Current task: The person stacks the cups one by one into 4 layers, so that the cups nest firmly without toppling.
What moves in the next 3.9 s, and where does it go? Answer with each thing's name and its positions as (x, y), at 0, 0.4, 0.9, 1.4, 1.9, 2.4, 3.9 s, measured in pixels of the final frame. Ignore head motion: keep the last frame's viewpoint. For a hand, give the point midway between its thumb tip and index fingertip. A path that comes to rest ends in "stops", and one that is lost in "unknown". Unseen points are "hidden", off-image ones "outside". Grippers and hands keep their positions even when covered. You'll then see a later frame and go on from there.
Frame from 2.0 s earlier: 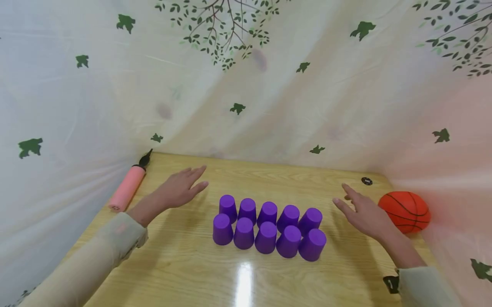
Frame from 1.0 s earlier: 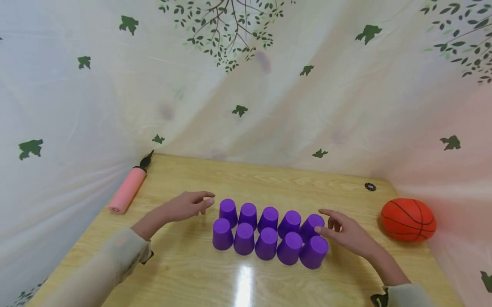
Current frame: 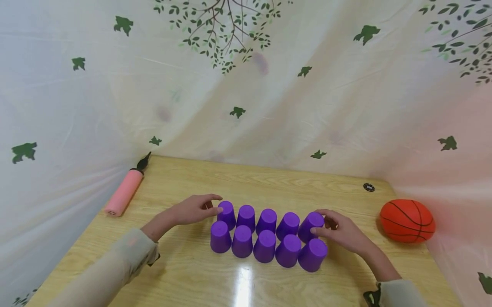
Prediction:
purple plastic cup: (311, 225) (312, 213) (292, 198) (276, 198) (270, 198) stops
right hand: (312, 223) (314, 207) (293, 194) (277, 192) (271, 194) (268, 193) (267, 191)

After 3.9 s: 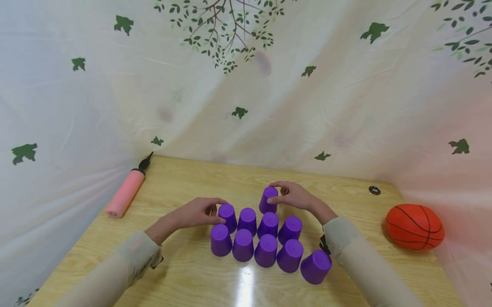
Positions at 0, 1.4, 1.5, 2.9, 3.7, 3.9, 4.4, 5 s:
purple plastic cup: (227, 217) (226, 215) (224, 214) (248, 192) (252, 195) stops
left hand: (228, 214) (228, 214) (226, 212) (252, 187) (255, 193) stops
right hand: (269, 193) (297, 216) (297, 218) (293, 224) (292, 227) (292, 227) (293, 228) (296, 219)

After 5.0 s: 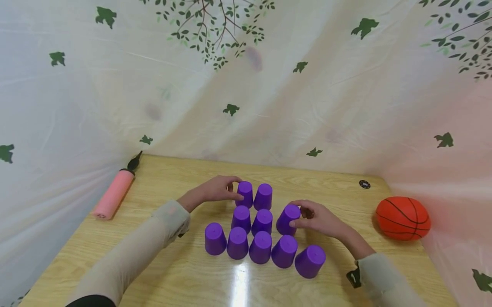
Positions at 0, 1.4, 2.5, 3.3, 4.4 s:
purple plastic cup: (288, 219) (284, 201) stops
purple plastic cup: (241, 217) (241, 217) (241, 217) (241, 218) (220, 207)
left hand: (245, 191) (235, 211) (239, 214) (243, 216) (223, 201)
right hand: (290, 216) (285, 198) (282, 197) (283, 198) (289, 197)

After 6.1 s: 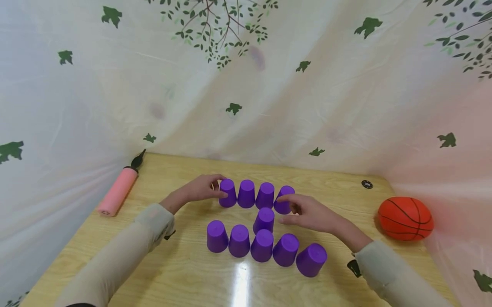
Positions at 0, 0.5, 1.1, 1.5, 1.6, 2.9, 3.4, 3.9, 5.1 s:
purple plastic cup: (264, 220) (264, 220) (264, 219) (264, 220) (264, 220) (275, 193) (278, 187) (281, 181) (280, 180)
left hand: (229, 189) (229, 189) (226, 189) (217, 194) (212, 197) (215, 231) (217, 234) stops
right hand: (278, 212) (267, 215) (264, 217) (263, 219) (264, 220) (276, 190) (279, 182) (281, 176) (281, 174)

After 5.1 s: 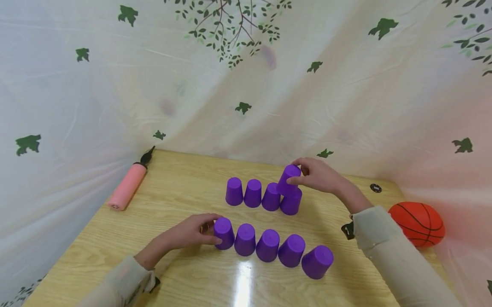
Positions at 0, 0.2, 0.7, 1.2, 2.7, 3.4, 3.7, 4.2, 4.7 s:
purple plastic cup: (224, 234) (224, 234) (224, 234) (224, 234) (228, 193) (240, 175) (241, 175) (245, 175) (245, 174)
left hand: (225, 232) (225, 231) (225, 232) (225, 232) (230, 193) (242, 176) (243, 174) stops
right hand: (289, 175) (290, 175) (289, 174) (289, 175) (331, 226) (324, 255) (322, 256) (319, 259) (319, 259)

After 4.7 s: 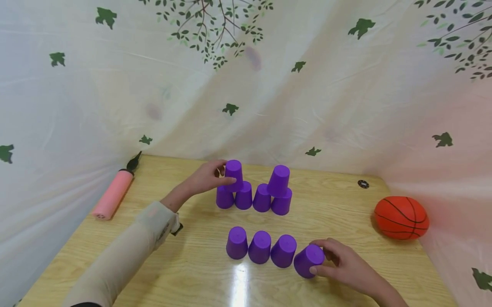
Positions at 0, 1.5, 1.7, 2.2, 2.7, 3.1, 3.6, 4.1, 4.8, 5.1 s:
purple plastic cup: (309, 261) (308, 261) (308, 261) (309, 260) (313, 255) (317, 238) (310, 209) (289, 182) (269, 161) (265, 159)
left hand: (235, 176) (235, 174) (232, 174) (212, 190) (216, 221) (221, 238) (227, 239) (231, 241) stops
right hand: (310, 257) (309, 257) (308, 257) (309, 256) (316, 251) (321, 235) (314, 206) (292, 179) (272, 156) (268, 153)

